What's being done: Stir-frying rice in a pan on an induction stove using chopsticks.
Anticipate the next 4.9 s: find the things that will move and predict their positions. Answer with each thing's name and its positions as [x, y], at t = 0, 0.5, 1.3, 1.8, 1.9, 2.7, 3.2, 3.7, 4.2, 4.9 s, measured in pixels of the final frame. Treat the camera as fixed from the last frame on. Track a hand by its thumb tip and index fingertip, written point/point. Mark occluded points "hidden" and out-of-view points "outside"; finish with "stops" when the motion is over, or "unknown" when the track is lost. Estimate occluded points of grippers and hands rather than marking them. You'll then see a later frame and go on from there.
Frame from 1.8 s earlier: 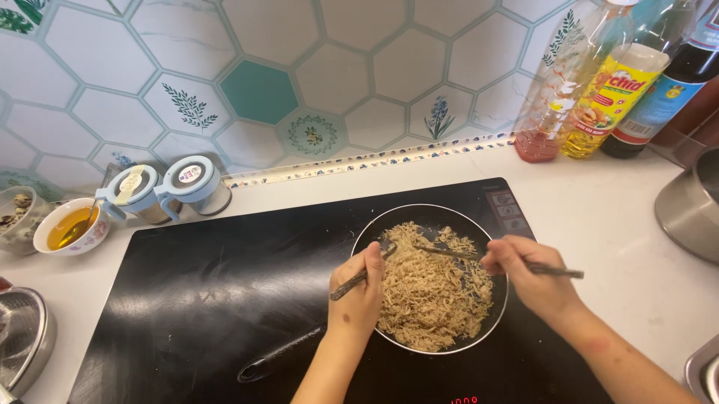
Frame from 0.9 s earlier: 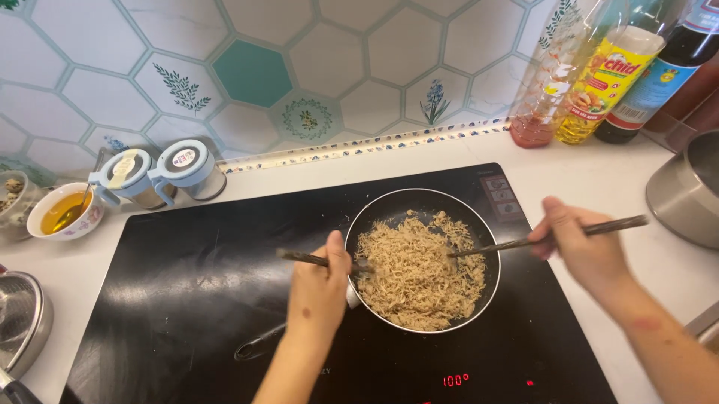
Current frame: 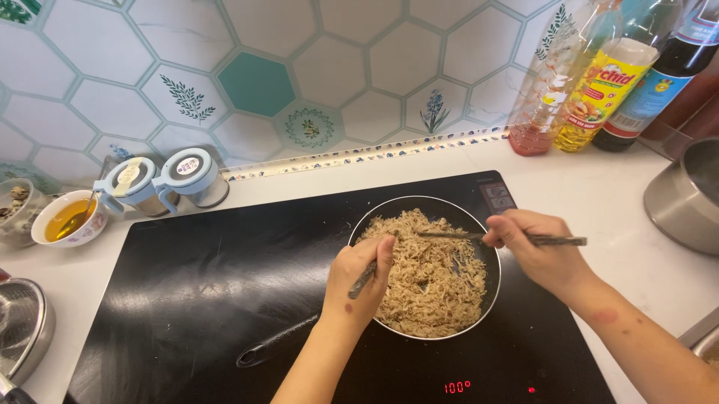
dark wooden chopstick: [371, 267] [350, 296] [482, 246] [489, 232] [487, 223] [483, 202] [467, 212] [516, 214] [492, 231] [524, 264]
dark wooden chopstick: [502, 238] [526, 250] [507, 252] [503, 241] [498, 233] [498, 211] [476, 218] [531, 222] [503, 239] [536, 271]
left hand: [389, 237]/[388, 258] [372, 272]/[365, 300] [409, 286]/[394, 249] [326, 317]/[305, 313] [328, 319]/[307, 315] [334, 331]/[310, 328] stops
right hand: [496, 224]/[491, 238] [521, 232]/[513, 243] [475, 247]/[482, 243] [479, 231]/[487, 234] [470, 223]/[480, 223] [475, 201]/[473, 202] [453, 216]/[459, 215] [508, 209]/[511, 217] [479, 236]/[488, 235] [500, 245]/[517, 260]

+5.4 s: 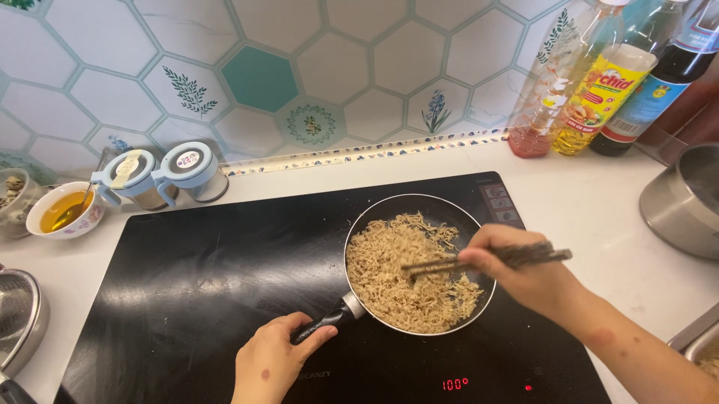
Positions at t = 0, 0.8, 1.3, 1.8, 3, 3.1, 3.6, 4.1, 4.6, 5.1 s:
dark wooden chopstick: [481, 257] [524, 221] [515, 255] [508, 227] [467, 212] [477, 196] [485, 227] [470, 210] [464, 244] [515, 222]
dark wooden chopstick: [492, 264] [535, 227] [526, 258] [521, 234] [480, 217] [485, 201] [496, 234] [481, 217] [475, 250] [526, 231]
left hand: [333, 330]/[310, 333] [333, 329]/[309, 330] [333, 330]/[310, 332] [332, 329]/[308, 327] [334, 329]/[309, 328] [335, 330]/[310, 330] [333, 330]/[309, 330] [333, 332]/[307, 333] [333, 332]/[306, 328] [340, 321]/[312, 304]
right hand: [465, 259]/[469, 264] [513, 226]/[514, 225] [508, 253]/[507, 257] [495, 221]/[493, 231] [454, 213]/[457, 219] [458, 197]/[463, 200] [467, 227]/[479, 232] [459, 213]/[466, 215] [451, 242]/[461, 249] [496, 219]/[508, 223]

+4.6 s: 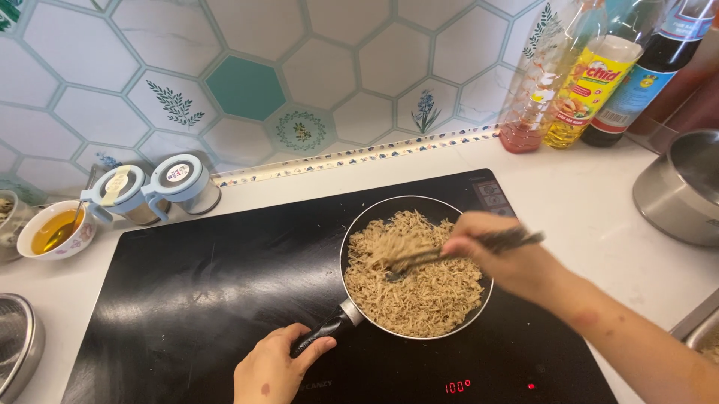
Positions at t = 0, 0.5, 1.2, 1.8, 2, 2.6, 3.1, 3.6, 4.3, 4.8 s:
dark wooden chopstick: [461, 248] [511, 225] [401, 250] [341, 277] [330, 267] [313, 255] [321, 250] [342, 256] [338, 242] [347, 242]
dark wooden chopstick: [472, 254] [522, 233] [504, 248] [512, 247] [537, 228] [558, 217] [542, 218] [529, 227] [521, 217] [499, 215]
left hand: [333, 342]/[306, 339] [339, 331]/[311, 315] [418, 268]/[415, 266] [359, 248]/[370, 295] [350, 230]/[362, 283] [336, 221]/[344, 274] [348, 215]/[355, 266] [365, 221]/[379, 267] [353, 207]/[358, 243] [358, 208]/[361, 245]
right hand: [447, 247]/[458, 253] [491, 223]/[504, 226] [475, 254]/[483, 243] [514, 212]/[505, 244] [544, 191]/[531, 226] [566, 173]/[553, 214] [551, 181]/[536, 216] [530, 197]/[515, 228] [513, 193]/[503, 215] [498, 196]/[487, 213]

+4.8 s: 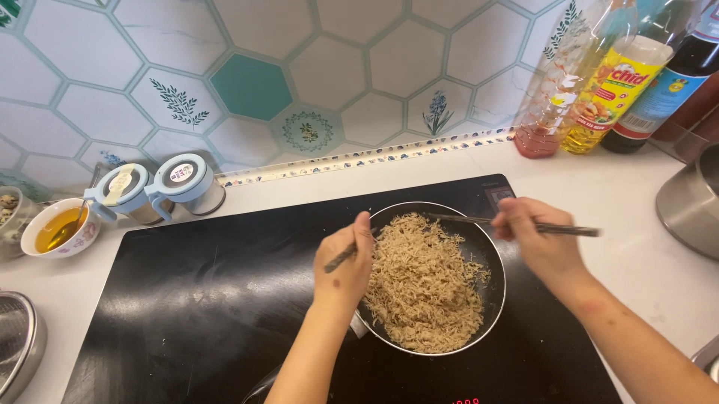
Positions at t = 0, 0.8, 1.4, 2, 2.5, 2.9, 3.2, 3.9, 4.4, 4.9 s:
dark wooden chopstick: [351, 249] [315, 279] [324, 275] [338, 273] [345, 264] [331, 257] [366, 273] [335, 254] [362, 261] [364, 260]
dark wooden chopstick: [510, 223] [566, 251] [578, 250] [567, 258] [572, 251] [570, 235] [516, 264] [551, 231] [532, 244] [513, 248]
left hand: [362, 214]/[365, 252] [343, 236]/[354, 284] [342, 238]/[351, 280] [353, 247]/[351, 291] [361, 245]/[356, 289] [354, 227]/[361, 282] [385, 250]/[387, 297] [357, 222]/[369, 272] [378, 229]/[384, 266] [379, 226]/[384, 263]
right hand: [509, 203]/[497, 221] [557, 225]/[539, 253] [569, 215]/[554, 250] [556, 218]/[548, 257] [554, 208]/[554, 252] [570, 192]/[558, 234] [513, 228]/[511, 264] [554, 193]/[538, 232] [532, 211]/[517, 243] [507, 221]/[494, 246]

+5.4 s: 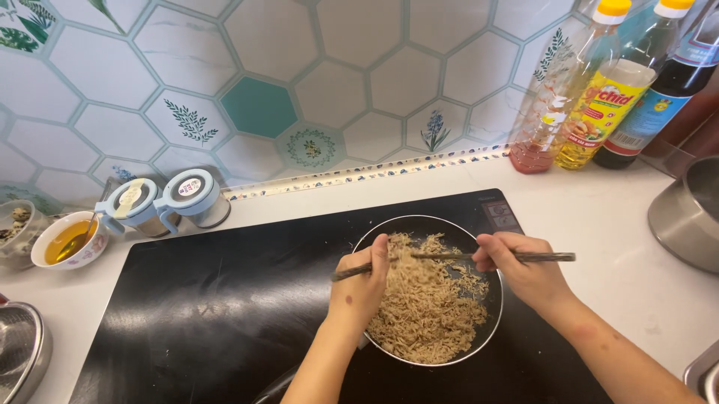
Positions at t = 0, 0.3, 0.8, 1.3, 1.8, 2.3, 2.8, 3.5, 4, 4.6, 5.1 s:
dark wooden chopstick: [365, 268] [335, 276] [335, 287] [344, 282] [337, 274] [341, 272] [348, 274] [327, 263] [330, 267] [332, 260] [320, 280]
dark wooden chopstick: [494, 257] [527, 246] [553, 273] [568, 275] [573, 264] [559, 257] [532, 259] [556, 240] [532, 249] [522, 235] [541, 240]
left hand: [384, 238]/[382, 273] [349, 245]/[351, 283] [349, 257]/[351, 302] [359, 254]/[366, 296] [353, 245]/[363, 283] [360, 242]/[371, 291] [371, 246]/[379, 295] [344, 229]/[359, 269] [347, 232]/[364, 274] [352, 223]/[362, 268] [344, 242]/[350, 284]
right hand: [489, 238]/[481, 254] [519, 227]/[511, 247] [542, 245]/[531, 269] [556, 242]/[543, 268] [563, 227]/[552, 262] [561, 218]/[548, 255] [534, 226]/[525, 259] [553, 207]/[538, 241] [532, 221]/[518, 249] [515, 212]/[502, 234] [537, 218]/[524, 239]

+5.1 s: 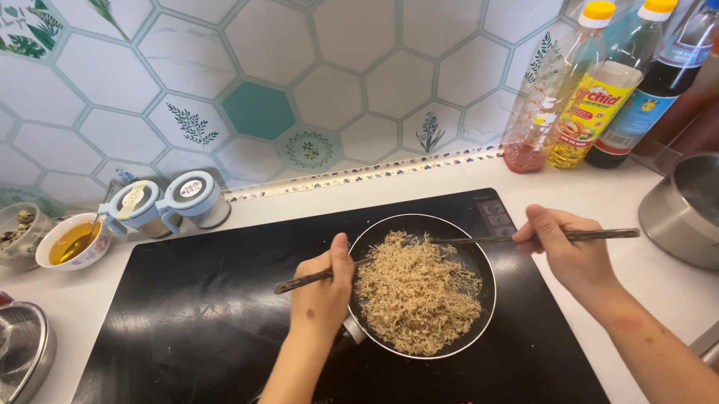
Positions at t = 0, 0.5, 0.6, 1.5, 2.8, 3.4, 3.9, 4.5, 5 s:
dark wooden chopstick: [322, 275] [328, 276] [319, 274] [344, 280] [326, 272] [312, 271] [308, 264] [334, 257] [340, 253]
dark wooden chopstick: [534, 237] [543, 250] [559, 253] [525, 262] [570, 245] [565, 240] [556, 233] [523, 233] [508, 230]
left hand: [345, 239]/[351, 279] [346, 240]/[358, 278] [338, 242]/[346, 287] [364, 250]/[375, 294] [344, 243]/[346, 292] [330, 239]/[336, 285] [327, 229]/[338, 274] [348, 223]/[357, 263] [352, 221]/[361, 255]
right hand: [530, 215]/[518, 236] [543, 221]/[527, 249] [552, 219]/[539, 252] [525, 229]/[511, 262] [555, 205]/[549, 245] [561, 202]/[550, 239] [555, 196]/[539, 231] [520, 207]/[508, 233] [504, 205]/[493, 229]

